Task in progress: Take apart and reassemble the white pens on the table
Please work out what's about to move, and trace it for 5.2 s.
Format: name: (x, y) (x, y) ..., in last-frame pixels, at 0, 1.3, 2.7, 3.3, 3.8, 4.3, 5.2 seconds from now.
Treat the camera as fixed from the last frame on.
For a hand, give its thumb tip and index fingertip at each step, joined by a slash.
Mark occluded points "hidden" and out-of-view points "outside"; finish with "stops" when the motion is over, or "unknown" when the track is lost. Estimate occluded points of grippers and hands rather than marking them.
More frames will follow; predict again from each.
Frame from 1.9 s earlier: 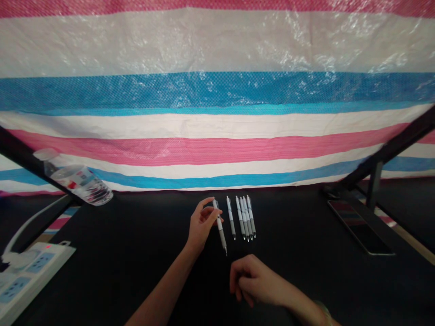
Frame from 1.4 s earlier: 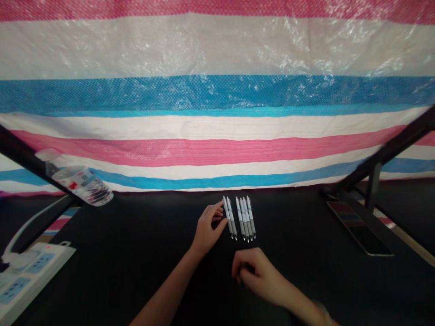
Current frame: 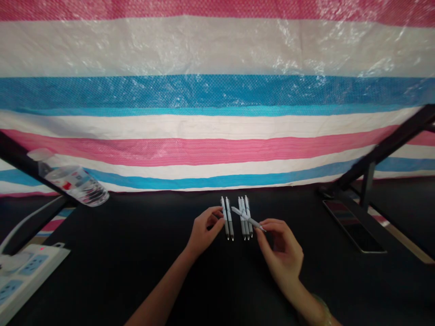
white pen with gray grip: (247, 218) (223, 230) (222, 232) (222, 233) (222, 234) (216, 234) (223, 234)
left hand: (225, 220)/(225, 210) (220, 216)/(222, 215) (220, 215)/(222, 215) (220, 215)/(222, 215) (219, 213)/(221, 213) (204, 203)/(204, 202) (222, 219)/(222, 219)
right hand: (261, 232)/(263, 230) (227, 251)/(226, 262) (226, 259)/(227, 262) (227, 259)/(227, 260) (226, 264)/(230, 263) (226, 277)/(231, 267) (227, 264)/(234, 262)

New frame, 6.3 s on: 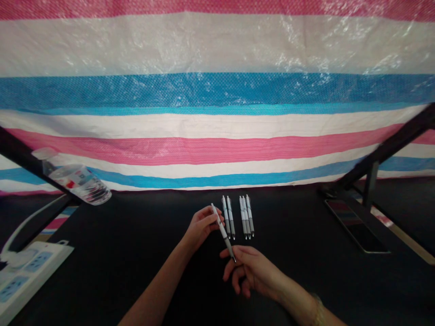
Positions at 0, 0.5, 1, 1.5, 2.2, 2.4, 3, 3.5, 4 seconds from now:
white pen with gray grip: (224, 233) (223, 231) (225, 228) (225, 227) (221, 231) (221, 231) (219, 231) (218, 227) (220, 216)
left hand: (220, 215)/(220, 214) (220, 214)/(220, 214) (220, 214)/(221, 212) (220, 216)/(221, 212) (221, 213)/(217, 203) (220, 212)/(217, 202) (218, 210)/(214, 203) (216, 209)/(212, 202) (215, 211)/(211, 197)
right hand: (231, 248)/(225, 258) (229, 252)/(231, 258) (233, 245)/(228, 259) (232, 244)/(227, 257) (230, 248)/(225, 254) (230, 251)/(226, 256) (232, 255)/(225, 257) (232, 258)/(225, 257) (232, 261)/(226, 261)

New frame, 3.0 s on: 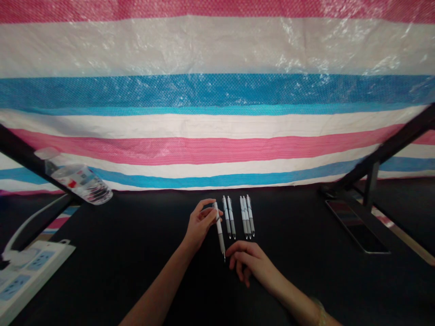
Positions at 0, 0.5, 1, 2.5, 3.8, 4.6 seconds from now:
white pen with gray grip: (220, 230) (219, 227) (221, 216) stops
white pen with gray grip: (244, 218) (244, 218) (244, 218) (244, 235) (223, 235) (222, 238)
left hand: (219, 209)/(215, 203) (217, 208)/(213, 201) (216, 210)/(212, 197) (222, 214)/(223, 208) (220, 217)/(219, 218) (221, 216)/(216, 219)
right hand: (232, 255)/(226, 257) (233, 257)/(226, 257) (233, 261)/(227, 261) (255, 256)/(258, 256) (228, 257)/(232, 275) (230, 251)/(225, 262)

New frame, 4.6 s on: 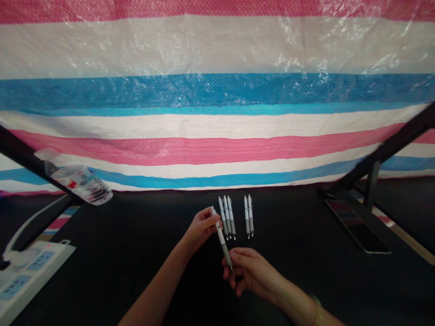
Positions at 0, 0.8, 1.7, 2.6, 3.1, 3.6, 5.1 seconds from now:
left hand: (220, 217)/(215, 219) (221, 216)/(215, 219) (212, 207)/(207, 211) (216, 211)/(210, 215) (221, 219)/(213, 221) stops
right hand: (229, 251)/(224, 263) (228, 255)/(226, 261) (225, 270)/(231, 262) (227, 266)/(233, 260) (227, 262)/(234, 259) (228, 258)/(235, 258) (228, 254)/(234, 258)

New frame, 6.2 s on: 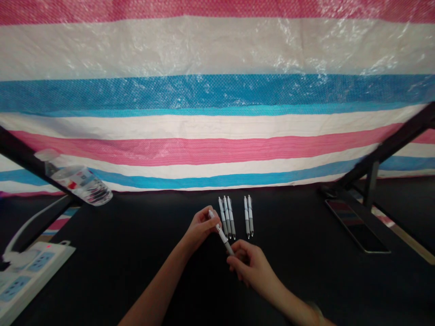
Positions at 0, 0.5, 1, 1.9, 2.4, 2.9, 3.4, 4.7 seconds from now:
white pen with gray grip: (223, 235) (223, 236) (226, 229) (223, 232) (222, 232) (220, 231) (219, 222) (223, 220)
left hand: (221, 218)/(213, 222) (220, 219)/(212, 222) (226, 222)/(223, 218) (223, 216)/(217, 204) (223, 215)/(217, 203) (221, 214)/(216, 202) (218, 211)/(211, 198) (227, 223)/(227, 213)
right hand: (224, 256)/(228, 258) (225, 254)/(227, 259) (229, 247)/(226, 257) (231, 256)/(228, 258) (231, 256)/(227, 258) (231, 257)/(227, 258) (230, 258)/(226, 259) (249, 244)/(235, 225)

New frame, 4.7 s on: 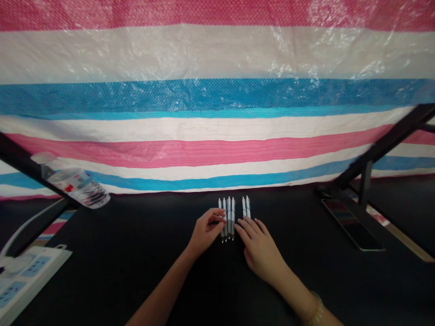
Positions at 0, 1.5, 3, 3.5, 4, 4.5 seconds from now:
white pen with gray grip: (245, 214) (226, 230) (220, 243) stops
left hand: (225, 224)/(226, 214) (217, 218)/(218, 216) (219, 218)/(220, 222) stops
right hand: (247, 245)/(234, 226) (232, 249)/(242, 248) (225, 259)/(222, 266) (224, 266)/(223, 266) stops

